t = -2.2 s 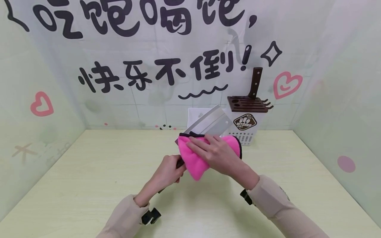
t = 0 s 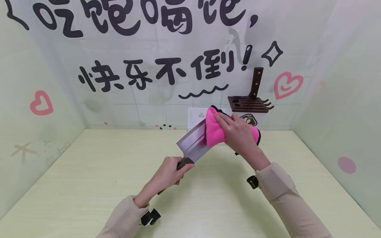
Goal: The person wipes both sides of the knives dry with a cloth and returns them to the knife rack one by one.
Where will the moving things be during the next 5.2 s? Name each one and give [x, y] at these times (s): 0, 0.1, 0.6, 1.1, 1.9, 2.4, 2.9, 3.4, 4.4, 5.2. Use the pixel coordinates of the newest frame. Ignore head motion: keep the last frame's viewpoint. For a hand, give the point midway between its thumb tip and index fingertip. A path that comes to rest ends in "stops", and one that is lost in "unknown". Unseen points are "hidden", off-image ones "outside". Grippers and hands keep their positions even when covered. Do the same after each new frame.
steel cleaver with dark wooden handle: [195, 141] [195, 142] [195, 141] [195, 141] [194, 140] [197, 144] [194, 149] [199, 141] [210, 125] [211, 124]
pink cloth with black trim: [225, 129] [226, 129] [230, 129] [230, 127] [232, 125] [233, 125] [234, 123] [220, 133] [207, 151] [206, 152]
left hand: [183, 170] [183, 169] [183, 169] [180, 170] [178, 166] [182, 169] [185, 164] [188, 160] [184, 154] [187, 157]
right hand: [212, 125] [213, 126] [217, 127] [221, 125] [228, 123] [229, 123] [229, 120] [215, 126] [192, 143] [189, 146]

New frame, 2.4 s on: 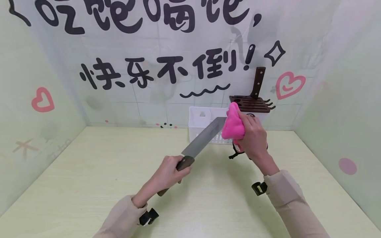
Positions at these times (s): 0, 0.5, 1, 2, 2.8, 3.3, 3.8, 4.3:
steel cleaver with dark wooden handle: [198, 143] [195, 148] [200, 141] [212, 124] [213, 124] [215, 122] [191, 150] [199, 147]
pink cloth with black trim: [235, 125] [236, 123] [221, 133] [209, 151] [208, 152] [208, 147] [215, 139] [222, 134]
left hand: [182, 169] [186, 164] [189, 160] [185, 153] [188, 157] [188, 159] [189, 160] [188, 163]
right hand: [231, 123] [231, 120] [217, 126] [194, 143] [191, 145] [192, 142] [200, 133] [208, 126]

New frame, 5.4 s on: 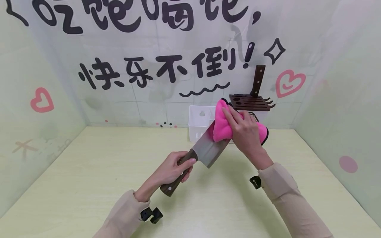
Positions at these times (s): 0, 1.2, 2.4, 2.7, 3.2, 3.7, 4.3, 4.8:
steel cleaver with dark wooden handle: [203, 146] [202, 145] [217, 120] [216, 121] [214, 122] [212, 126] [218, 121] [199, 148]
pink cloth with black trim: [230, 124] [230, 128] [211, 144] [209, 147] [208, 149] [206, 154] [213, 145] [221, 135]
right hand: [222, 115] [222, 120] [197, 138] [195, 140] [192, 142] [192, 147] [198, 140] [208, 128]

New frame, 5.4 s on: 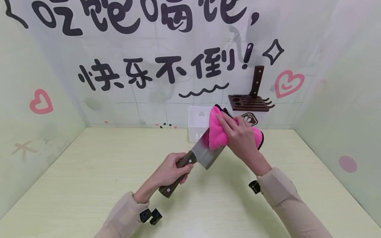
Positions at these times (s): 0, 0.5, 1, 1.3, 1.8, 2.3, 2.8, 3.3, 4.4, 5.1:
steel cleaver with dark wooden handle: [202, 149] [202, 149] [203, 149] [203, 149] [203, 148] [203, 148] [202, 146] [202, 147] [217, 123] [214, 126]
pink cloth with black trim: [227, 130] [229, 128] [230, 127] [231, 127] [232, 128] [232, 131] [235, 134] [229, 137] [213, 150] [208, 155]
right hand: [215, 123] [219, 121] [223, 119] [225, 119] [228, 121] [226, 123] [228, 126] [220, 129] [198, 144] [194, 148]

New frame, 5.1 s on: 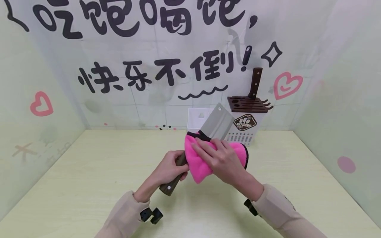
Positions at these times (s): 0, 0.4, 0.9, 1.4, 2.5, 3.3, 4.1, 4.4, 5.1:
steel cleaver with dark wooden handle: [213, 128] [213, 129] [217, 124] [198, 147] [203, 147] [201, 145] [196, 146] [218, 122] [212, 127]
pink cloth with black trim: [208, 157] [209, 158] [213, 152] [222, 140] [234, 134] [232, 138] [218, 147] [214, 151] [210, 157]
right hand: [193, 150] [194, 151] [200, 145] [210, 132] [226, 127] [224, 130] [206, 139] [202, 143] [195, 149]

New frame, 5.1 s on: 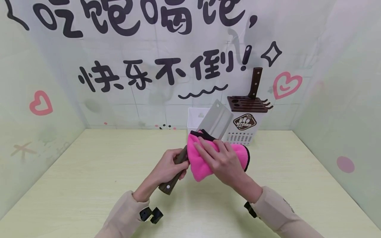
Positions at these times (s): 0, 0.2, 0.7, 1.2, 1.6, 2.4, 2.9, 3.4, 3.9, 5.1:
steel cleaver with dark wooden handle: [212, 126] [211, 126] [211, 128] [209, 129] [209, 129] [208, 127] [197, 140] [200, 141] [202, 142] [202, 144]
pink cloth with black trim: [210, 155] [210, 156] [211, 158] [212, 160] [214, 161] [219, 156] [224, 148] [228, 141] [232, 136] [237, 134]
right hand: [195, 148] [195, 149] [196, 151] [197, 153] [199, 154] [204, 148] [209, 141] [214, 136] [220, 131] [228, 127]

